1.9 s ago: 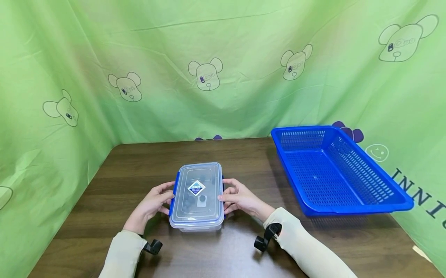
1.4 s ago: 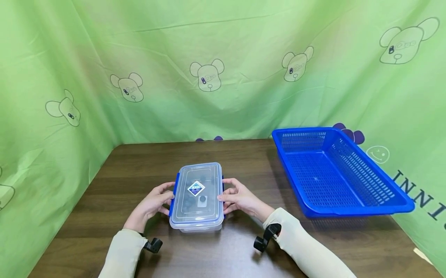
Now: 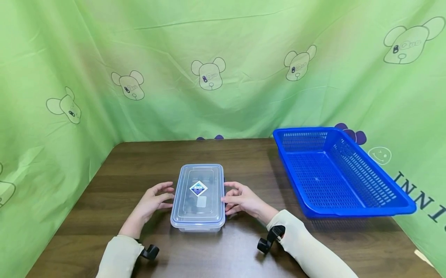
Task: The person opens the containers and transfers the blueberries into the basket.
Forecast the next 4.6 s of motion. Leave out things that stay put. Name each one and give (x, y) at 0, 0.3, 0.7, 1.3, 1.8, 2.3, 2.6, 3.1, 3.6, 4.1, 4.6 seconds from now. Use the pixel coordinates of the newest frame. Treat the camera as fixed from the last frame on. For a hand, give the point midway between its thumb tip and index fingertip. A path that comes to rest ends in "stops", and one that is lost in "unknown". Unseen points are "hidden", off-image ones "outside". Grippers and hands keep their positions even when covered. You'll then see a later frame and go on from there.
clear plastic lid with diamond label: (199, 195) (199, 195) (199, 195) (194, 188) (169, 190) (135, 205) (123, 216) (124, 230) stops
left hand: (185, 189) (187, 193) (188, 196) (182, 190) (158, 190) (120, 207) (107, 218) (109, 231) (112, 232) (114, 214) (150, 204)
right hand: (235, 192) (235, 193) (235, 193) (231, 186) (207, 189) (175, 200) (161, 213) (155, 236) (158, 239) (163, 224) (196, 195)

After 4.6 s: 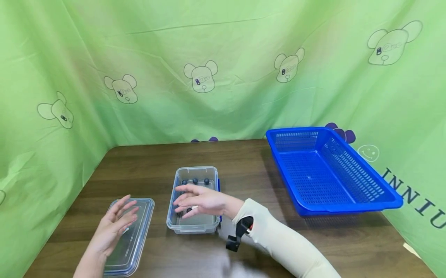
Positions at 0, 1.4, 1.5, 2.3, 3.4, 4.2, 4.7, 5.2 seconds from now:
blueberry: (195, 181) (195, 181) (195, 181) (195, 181) (193, 181) (192, 183) (189, 186) (188, 188)
left hand: (144, 207) (181, 208) stops
right hand: (190, 196) (211, 171) (208, 172) (200, 176) (199, 176) (200, 180) (199, 186) (200, 188)

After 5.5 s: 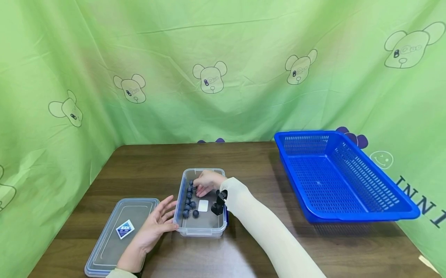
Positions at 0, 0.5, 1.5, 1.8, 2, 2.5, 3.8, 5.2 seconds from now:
blueberry: (194, 188) (196, 183) (222, 163) (228, 159) (234, 156) (248, 152) (275, 147) hidden
right hand: (206, 187) (207, 182) (233, 162) (239, 158) (244, 156) (259, 150) (286, 146) (307, 146)

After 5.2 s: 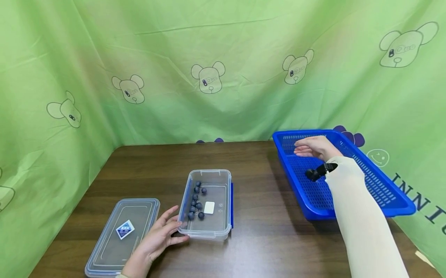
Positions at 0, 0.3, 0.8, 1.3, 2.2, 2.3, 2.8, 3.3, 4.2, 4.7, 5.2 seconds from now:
blueberry: (204, 191) (204, 191) (204, 191) (204, 191) (204, 191) (204, 191) (203, 190) (203, 190) (203, 189) (205, 179) (210, 172)
right hand: (306, 145) (294, 139) (264, 145) (236, 162) (215, 185) (214, 185) (213, 191) (213, 192) (214, 189) (215, 180) (220, 171)

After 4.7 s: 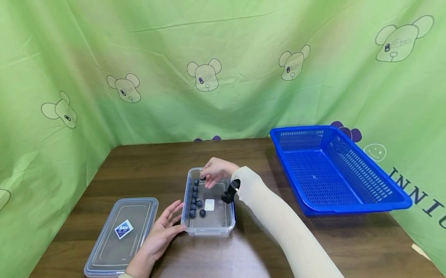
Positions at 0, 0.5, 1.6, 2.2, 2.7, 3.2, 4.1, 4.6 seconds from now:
blueberry: (202, 178) (207, 170) (270, 142) (296, 144) (302, 153) (308, 169) stops
right hand: (213, 178) (218, 169) (279, 141) (307, 143) (311, 152) (318, 167) (318, 161) (307, 138)

